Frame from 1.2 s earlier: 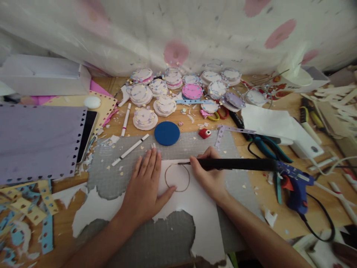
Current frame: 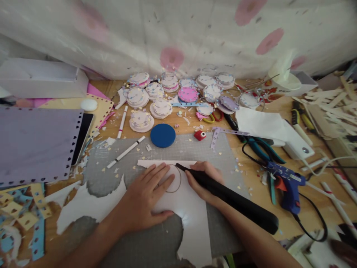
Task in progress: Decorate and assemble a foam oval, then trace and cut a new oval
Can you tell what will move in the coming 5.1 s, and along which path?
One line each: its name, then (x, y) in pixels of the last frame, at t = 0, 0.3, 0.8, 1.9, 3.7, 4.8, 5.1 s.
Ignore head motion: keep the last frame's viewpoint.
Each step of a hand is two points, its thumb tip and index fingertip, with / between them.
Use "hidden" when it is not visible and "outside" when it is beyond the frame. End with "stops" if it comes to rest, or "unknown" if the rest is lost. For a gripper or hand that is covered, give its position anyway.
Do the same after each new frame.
black utility knife: (226, 194) (218, 200) (217, 203) (220, 208) (249, 192) (211, 218) (224, 215)
white foam sheet with traced oval: (175, 203) (174, 202) (174, 200) (175, 199) (177, 205) (172, 194) (171, 194)
left hand: (170, 209)/(176, 177) (168, 209)/(175, 177) (168, 205)/(176, 176) (170, 204)/(175, 174) (179, 227)/(183, 171) (174, 202)/(172, 162) (175, 202)/(172, 161)
right hand: (187, 174)/(191, 173) (186, 176)/(185, 179) (187, 176)/(187, 183) (189, 179)/(193, 186) (207, 167)/(211, 171) (185, 188)/(191, 196) (191, 184)/(194, 190)

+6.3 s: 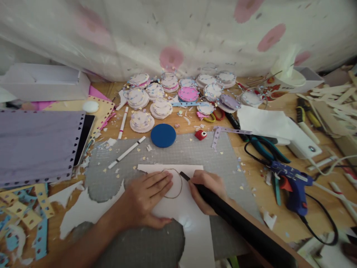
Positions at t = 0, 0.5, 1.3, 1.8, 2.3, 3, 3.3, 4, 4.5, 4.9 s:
black utility knife: (233, 217) (232, 223) (233, 208) (228, 213) (238, 217) (234, 207) (235, 201) (238, 189) (235, 186) (228, 176)
white foam sheet with traced oval: (173, 207) (173, 207) (168, 209) (168, 209) (169, 208) (165, 212) (165, 212) (165, 213) (158, 206) (159, 205)
left hand: (170, 216)/(178, 183) (170, 216)/(174, 183) (163, 219)/(175, 184) (163, 217)/(176, 184) (165, 215)/(177, 181) (154, 217)/(176, 188) (154, 217)/(176, 188) (154, 221)/(181, 201) (186, 264)/(195, 208) outside/(195, 209)

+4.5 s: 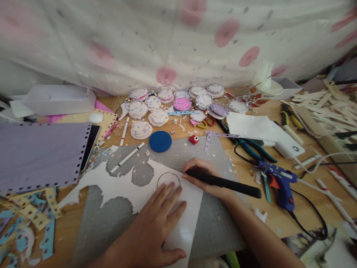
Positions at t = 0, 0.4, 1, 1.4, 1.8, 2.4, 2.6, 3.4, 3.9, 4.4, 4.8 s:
black utility knife: (222, 182) (216, 174) (216, 189) (220, 187) (229, 175) (235, 172) (235, 173) (219, 173) (218, 173) (219, 175) (209, 200)
white foam sheet with traced oval: (156, 205) (157, 204) (157, 205) (157, 205) (157, 206) (162, 204) (167, 201) stops
left hand: (181, 258)/(189, 205) (179, 264)/(190, 207) outside/(187, 206) outside/(187, 206) outside/(188, 206) (145, 213)/(147, 186) (155, 218)/(153, 187) (161, 218)/(157, 189) (167, 199)/(164, 167) (167, 206)/(165, 163) unknown
right hand: (184, 176)/(186, 174) (184, 175)/(186, 174) (185, 182)/(182, 182) (188, 181)/(186, 182) (192, 169)/(195, 168) (199, 160)/(204, 160) (198, 160)/(203, 160) (187, 166)/(191, 165) (187, 166)/(191, 165) (187, 166)/(191, 165) (175, 186)/(177, 184)

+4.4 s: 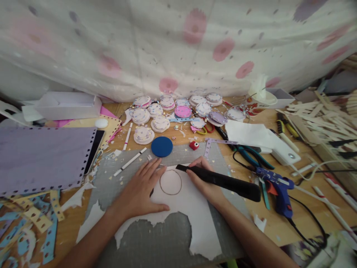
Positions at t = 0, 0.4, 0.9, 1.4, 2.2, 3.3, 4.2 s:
black utility knife: (219, 179) (209, 203) (204, 215) (203, 222) (216, 205) stops
right hand: (188, 170)/(191, 169) (176, 190)/(178, 188) (174, 199)/(173, 198) (173, 201)/(172, 203) (182, 188)/(184, 185) stops

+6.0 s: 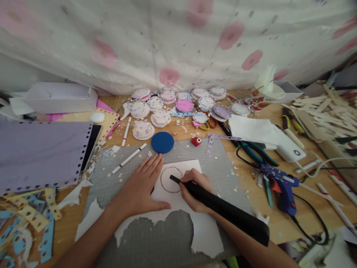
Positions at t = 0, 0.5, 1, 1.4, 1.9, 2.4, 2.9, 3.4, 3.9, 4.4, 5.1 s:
black utility knife: (218, 205) (219, 205) (217, 205) (218, 205) (217, 205) (218, 205) (218, 206) (210, 214) (206, 230) stops
right hand: (182, 186)/(184, 185) (182, 187)/(184, 186) (182, 188)/(184, 186) (182, 187)/(184, 186) (182, 187)/(184, 185) (182, 187)/(184, 185) (182, 188)/(184, 187) (177, 197)/(177, 199) (173, 202)/(177, 208) (174, 204)/(179, 209) (176, 205)/(181, 207)

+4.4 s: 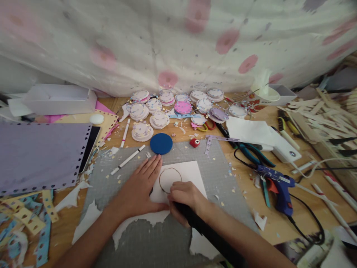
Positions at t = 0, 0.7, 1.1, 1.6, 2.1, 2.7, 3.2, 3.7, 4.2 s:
black utility knife: (204, 230) (204, 229) (205, 228) (215, 219) (214, 212) (190, 232) (201, 225) (244, 197) (254, 201)
white foam sheet with traced oval: (166, 201) (166, 200) (167, 201) (171, 203) (169, 201) (161, 201) (165, 203) (165, 223) (166, 221)
left hand: (168, 205)/(165, 161) (167, 206)/(166, 162) (167, 206)/(165, 162) (167, 209)/(165, 162) (170, 207)/(164, 162) (167, 202)/(163, 163) (170, 209)/(164, 163) (152, 195)/(156, 170) (158, 192)/(154, 177)
right hand: (172, 205)/(178, 210) (175, 206)/(179, 208) (176, 205)/(182, 207) (179, 198)/(181, 201) (177, 188)/(180, 190) (167, 201)/(168, 205) (173, 205)/(175, 210) (205, 175)/(208, 168) (223, 182)/(227, 186)

